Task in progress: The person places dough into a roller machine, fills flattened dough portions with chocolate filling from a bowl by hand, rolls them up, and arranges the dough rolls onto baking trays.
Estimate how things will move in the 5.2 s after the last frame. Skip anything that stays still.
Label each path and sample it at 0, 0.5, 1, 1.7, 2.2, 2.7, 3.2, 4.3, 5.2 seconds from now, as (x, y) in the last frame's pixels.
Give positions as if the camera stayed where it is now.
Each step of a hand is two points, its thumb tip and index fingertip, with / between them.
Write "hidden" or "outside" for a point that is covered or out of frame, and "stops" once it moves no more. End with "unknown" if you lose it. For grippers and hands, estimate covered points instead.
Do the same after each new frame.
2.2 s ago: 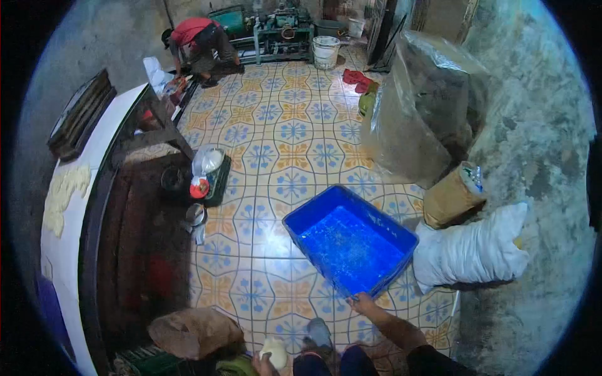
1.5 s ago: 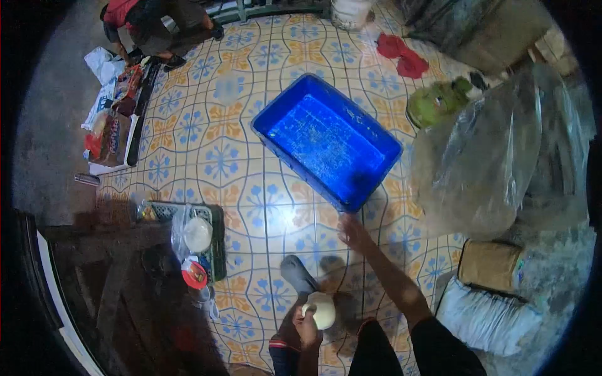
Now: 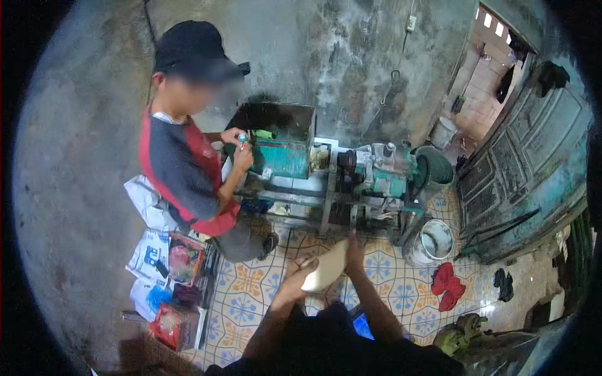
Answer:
large lump of dough: (325, 267) (299, 108) hidden hidden hidden hidden hidden hidden hidden
left hand: (312, 256)/(313, 256) (275, 171)/(274, 173) (343, 341)/(346, 339) outside unknown
right hand: (352, 231)/(342, 240) (292, 86)/(288, 96) (297, 204)/(295, 203) outside outside unknown

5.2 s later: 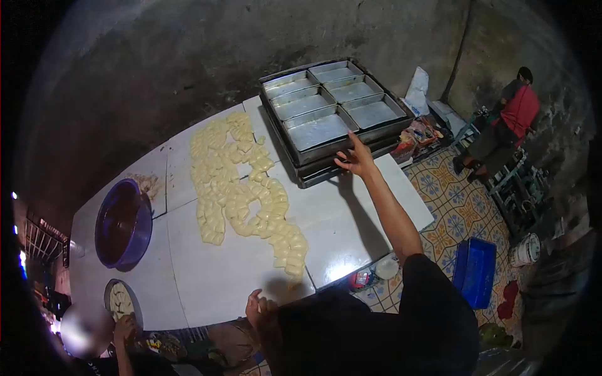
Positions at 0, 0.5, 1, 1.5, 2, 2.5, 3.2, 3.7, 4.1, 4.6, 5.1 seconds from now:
six-compartment baking tray: (334, 103) (322, 104) (313, 117) (330, 107) (353, 146) (389, 221) (377, 221) (369, 207) stops
small dough piece: (259, 308) (261, 293) (279, 282) (281, 277) (283, 273) hidden hidden hidden (263, 281) (190, 286) (124, 238)
left hand: (249, 297)/(258, 289) (242, 280)/(250, 269) (260, 272)/(269, 261) (269, 278)/(279, 275) (278, 262)/(285, 253) (355, 268)/(347, 273) (280, 290)/(287, 282) (310, 270)/(321, 256) (266, 287)/(259, 276) (174, 285)/(188, 272) (120, 224)/(121, 225)
right hand: (348, 135)/(350, 142) (334, 158)/(335, 152) (276, 279)/(264, 260) (350, 131)/(354, 134) (389, 186)/(392, 189) (437, 285)/(437, 279) (401, 271)/(400, 271) (336, 289)/(335, 272) (267, 282)/(257, 270) (181, 292)/(182, 278) (161, 259)/(168, 243)

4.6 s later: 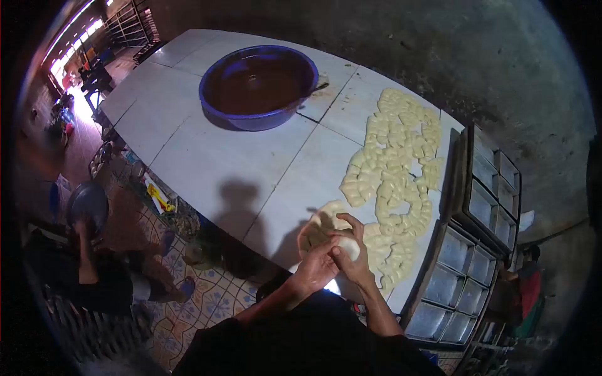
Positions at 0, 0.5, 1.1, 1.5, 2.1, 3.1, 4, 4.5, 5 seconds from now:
dark long-handled spoon: (315, 89) (315, 89) (315, 89) (289, 93) (313, 80) stops
small dough piece: (346, 248) (258, 102) (240, 88) (238, 91) hidden (325, 231) (333, 263) (335, 278) hidden
left hand: (327, 231)/(349, 229) (270, 87)/(265, 88) (242, 80)/(244, 73) (240, 86)/(240, 74) (299, 88)/(296, 86) (329, 222)/(332, 196) (335, 261)/(334, 259) (329, 257)/(342, 247) (346, 278)/(367, 263)
right hand: (337, 250)/(334, 227) (322, 183)/(329, 168) (325, 109)/(330, 107) (311, 71)/(312, 74) (343, 121)/(345, 120) (336, 239)/(337, 226) (340, 263)/(342, 251) (338, 287)/(352, 272) (366, 296)/(381, 287)

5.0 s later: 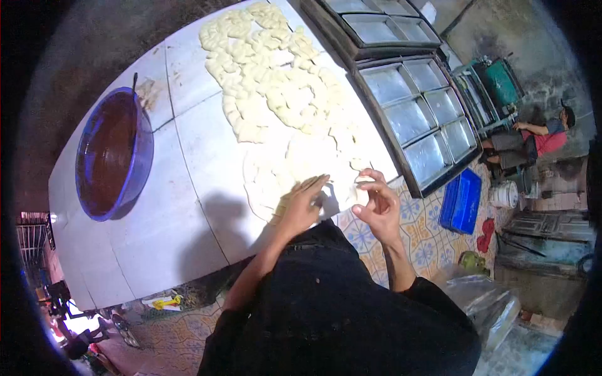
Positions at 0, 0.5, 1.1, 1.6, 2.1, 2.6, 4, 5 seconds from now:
small dough piece: hidden hidden hidden hidden hidden hidden (393, 184) (418, 158)
small dough piece: (358, 195) (228, 199) hidden hidden (238, 192) (287, 216) (320, 212) (413, 171)
left hand: (320, 204)/(321, 174) (231, 202)/(229, 196) (121, 116)/(127, 120) (161, 142)/(161, 151) (239, 202)/(235, 186) (294, 215)/(284, 211) (321, 213)/(324, 207) (419, 172)/(416, 165)
right hand: (346, 210)/(351, 189) (216, 194)/(209, 184) (189, 162)/(193, 141) (204, 172)/(204, 158) (247, 204)/(239, 188) (292, 218)/(287, 208) (392, 189)/(394, 179) (424, 161)/(422, 150)

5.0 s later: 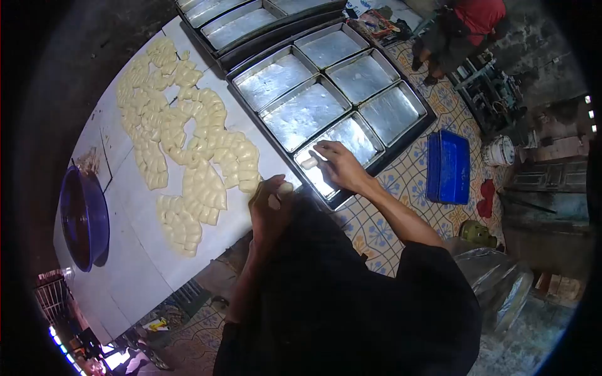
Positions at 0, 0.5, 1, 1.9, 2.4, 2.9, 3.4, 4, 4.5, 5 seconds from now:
small dough piece: (309, 163) (329, 177) (325, 181) stops
small dough piece: (285, 189) hidden hidden (310, 166) stops
small dough piece: hidden hidden hidden (247, 189) (152, 256) (131, 253) (117, 259) (77, 224) (88, 231) (113, 243)
left hand: (291, 189)/(285, 182) (317, 178)/(320, 165) (309, 163)/(313, 159) (235, 206)/(238, 186) (202, 219)/(203, 211) (112, 258)/(122, 242) (117, 265)/(115, 259) (68, 233)/(78, 221) (74, 232)/(88, 223) (111, 249)/(113, 240)
right hand: (320, 163)/(315, 149) (334, 178)/(330, 173) (337, 182)/(326, 177) (251, 208)/(249, 206) (154, 263)/(150, 250) (133, 239)/(128, 232) (113, 260)/(111, 254) (94, 236)/(101, 228) (108, 230)/(111, 224) (115, 245)/(106, 241)

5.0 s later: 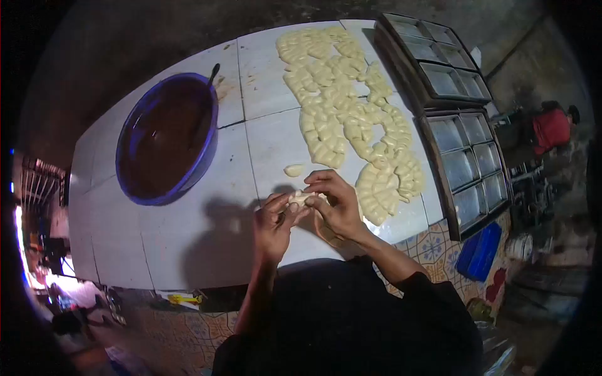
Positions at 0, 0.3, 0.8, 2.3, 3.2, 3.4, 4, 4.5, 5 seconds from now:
small dough piece: (301, 198) (366, 215) (455, 232) (465, 209) stops
small dough piece: hidden hidden hidden (464, 192) (205, 119) (203, 97) (254, 140) (324, 199) (434, 216)
left hand: (296, 204)/(297, 193) (361, 209)/(361, 208) (463, 235)/(472, 205) (419, 208)/(411, 187) (208, 126)/(205, 116) (206, 97)/(209, 100) (242, 129)/(233, 142) (326, 208)/(322, 192) (430, 212)/(424, 212)
right hand: (309, 202)/(302, 191) (372, 212)/(370, 201) (463, 236)/(458, 215) (459, 185)/(457, 176) (259, 162)/(253, 142) (258, 156)/(258, 140) (276, 178)/(272, 167) (336, 218)/(333, 198) (437, 216)/(437, 203)

